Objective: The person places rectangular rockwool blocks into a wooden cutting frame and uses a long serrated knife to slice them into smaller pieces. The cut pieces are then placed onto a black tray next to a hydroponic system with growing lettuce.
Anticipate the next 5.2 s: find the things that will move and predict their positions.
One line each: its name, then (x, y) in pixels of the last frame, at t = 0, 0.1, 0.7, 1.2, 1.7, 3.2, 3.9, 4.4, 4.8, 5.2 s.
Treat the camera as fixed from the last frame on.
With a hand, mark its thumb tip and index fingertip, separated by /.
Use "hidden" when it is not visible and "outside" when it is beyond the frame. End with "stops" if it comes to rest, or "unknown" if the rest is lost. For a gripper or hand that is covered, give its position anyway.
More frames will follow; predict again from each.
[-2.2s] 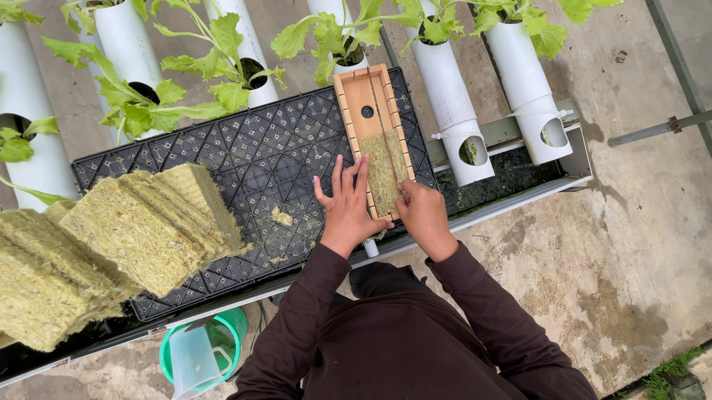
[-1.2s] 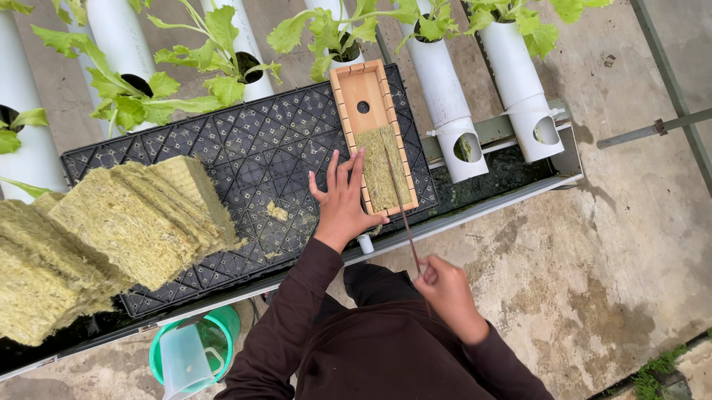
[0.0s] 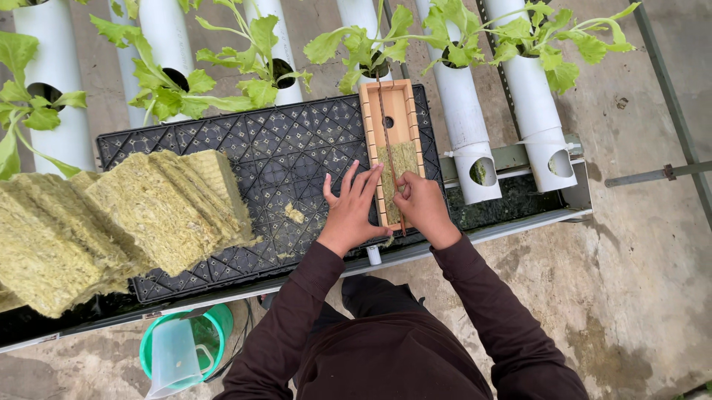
long serrated saw blade: (389, 152) (390, 151) (391, 168) (391, 165) (393, 184) (479, 227) (371, 202) (360, 198) (363, 200) (390, 235)
rectangular rockwool block: (398, 178) (398, 178) (398, 178) (398, 178) (398, 178) (399, 181) (377, 176) stops
left hand: (392, 233)/(381, 166) (392, 231)/(380, 166) (394, 233)/(380, 164) (392, 230)/(380, 166) (392, 233)/(379, 166) (428, 219)/(392, 180) (367, 221)/(333, 170) (365, 219)/(333, 170) (364, 217)/(333, 170) (368, 221)/(335, 171)
right hand: (400, 192)/(399, 184) (399, 193)/(399, 184) (400, 216)/(400, 210) (396, 182)/(392, 166) (399, 197)/(395, 185) (481, 269)/(472, 242) (402, 235)/(395, 224) (394, 244)/(380, 221) (401, 248)/(384, 224) (423, 281)/(405, 255)

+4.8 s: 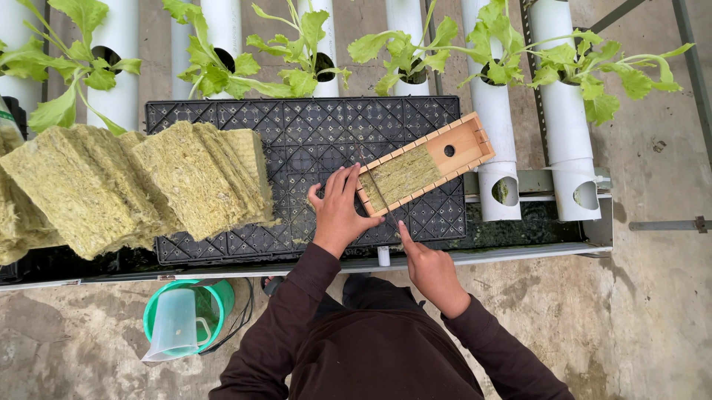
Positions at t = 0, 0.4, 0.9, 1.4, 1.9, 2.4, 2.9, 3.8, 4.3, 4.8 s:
long serrated saw blade: (382, 200) (402, 239) (424, 227) (401, 200) (404, 211) (413, 236) (445, 223) (416, 201) (416, 205) (429, 239)
right hand: (411, 253)/(398, 227) (429, 290)/(414, 260) (440, 269)/(432, 245) (424, 242)/(410, 215) (422, 248)/(410, 222) (433, 283)/(423, 257) (460, 271)/(453, 246) (435, 244)/(424, 218) (435, 248)/(424, 222) (449, 283)/(439, 258)

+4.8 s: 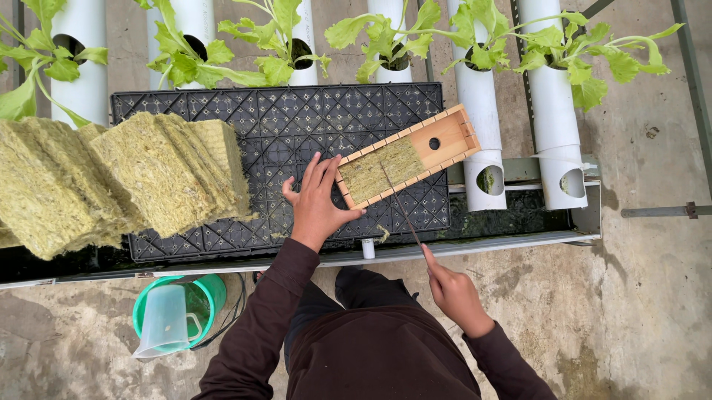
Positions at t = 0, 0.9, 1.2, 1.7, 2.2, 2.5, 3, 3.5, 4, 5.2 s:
long serrated saw blade: (413, 230) (412, 188) (411, 191) (424, 224) (430, 187) (423, 183) (436, 219) (507, 227) (518, 242) hidden
rectangular rockwool block: (382, 170) (382, 170) (382, 170) (382, 170) (382, 170) (382, 170) (382, 170) (392, 164) hidden outside
left hand: (362, 212)/(340, 157) (362, 213)/(341, 156) (364, 209)/(341, 154) (365, 212)/(344, 158) (365, 209)/(342, 154) (365, 211)/(343, 154) (365, 210)/(342, 155) (403, 209)/(402, 151) (400, 204)/(422, 161) outside
right hand: (433, 274)/(422, 249) (430, 225)/(419, 199) (428, 229)/(417, 203) (445, 274)/(437, 245) (446, 224)/(435, 200) (441, 221)/(429, 197) (456, 264)/(446, 241) (502, 279)/(509, 261) (508, 291)/(518, 273) unknown

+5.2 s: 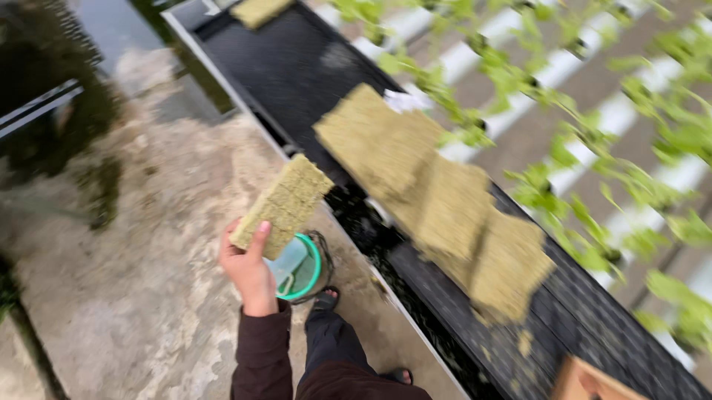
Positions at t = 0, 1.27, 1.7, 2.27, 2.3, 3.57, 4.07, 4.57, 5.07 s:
rectangular rockwool block: (283, 207) (276, 29) (274, 29) (265, 12) (265, 12) hidden hidden hidden hidden
rectangular rockwool block: hidden hidden hidden hidden hidden (502, 276) outside outside outside
left hand: (270, 223)/(249, 223) (263, 26)/(252, 38) (264, 37)/(250, 50) (253, 46)/(243, 44) (257, 48)/(248, 45) (478, 265)/(527, 290) outside/(685, 365) outside outside/(632, 391)

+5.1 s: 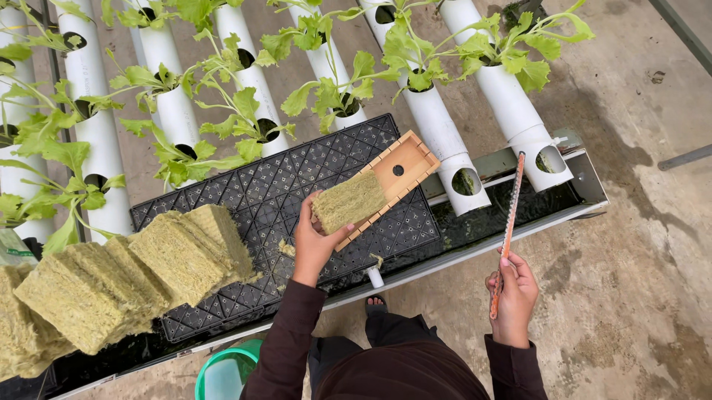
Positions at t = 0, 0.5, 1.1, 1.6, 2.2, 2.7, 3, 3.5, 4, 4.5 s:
long serrated saw blade: (508, 234) (507, 234) (502, 233) (502, 232) (499, 232) (498, 230) (501, 230) (490, 223) (469, 211) (396, 209)
left hand: (352, 225)/(319, 191) (330, 214)/(317, 209) (340, 217)/(321, 206) (353, 228)/(329, 208) (387, 215)/(378, 178) (400, 222)/(392, 186) (396, 226)/(388, 188) (395, 220)/(390, 181) (395, 211)/(382, 181) (358, 245)/(320, 206)
right hand: (505, 260)/(504, 255) (502, 259)/(503, 253) (498, 258)/(499, 252) (499, 257)/(501, 251) (495, 257)/(496, 250) (495, 256)/(495, 248) (496, 255)/(496, 248) (487, 248)/(486, 241) (465, 254)/(467, 238) (421, 237)/(407, 220)

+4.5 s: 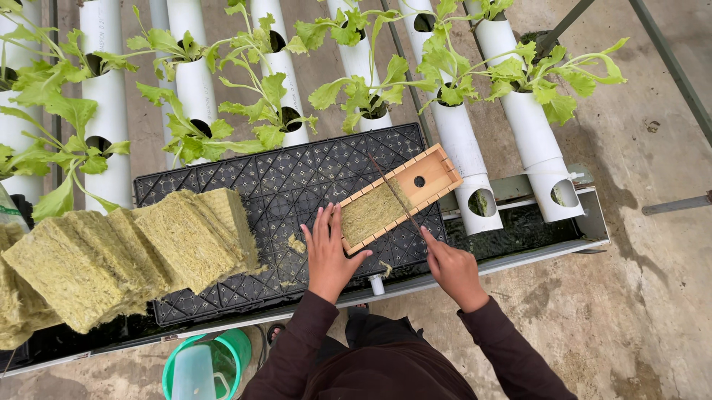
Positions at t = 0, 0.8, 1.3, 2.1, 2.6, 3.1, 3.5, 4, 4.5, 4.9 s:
long serrated saw blade: (411, 218) (411, 214) (411, 222) (455, 281) (397, 223) (399, 225) (406, 239) (438, 280) (383, 225) (389, 232)
left hand: (369, 249)/(338, 205) (363, 248)/(338, 205) (361, 248)/(339, 204) (361, 250)/(337, 205) (359, 249)/(338, 205) (359, 249)/(338, 205) (359, 249)/(338, 205) (366, 251)/(335, 203) (359, 255)/(326, 210) (355, 253)/(326, 209)
right hand: (432, 249)/(421, 231) (437, 256)/(420, 227) (438, 269)/(422, 239) (482, 334)/(468, 300) (422, 260)/(406, 233) (422, 265)/(406, 236) (429, 287)/(414, 256) (461, 333)/(448, 302) (408, 267)/(394, 238) (410, 275)/(397, 245)

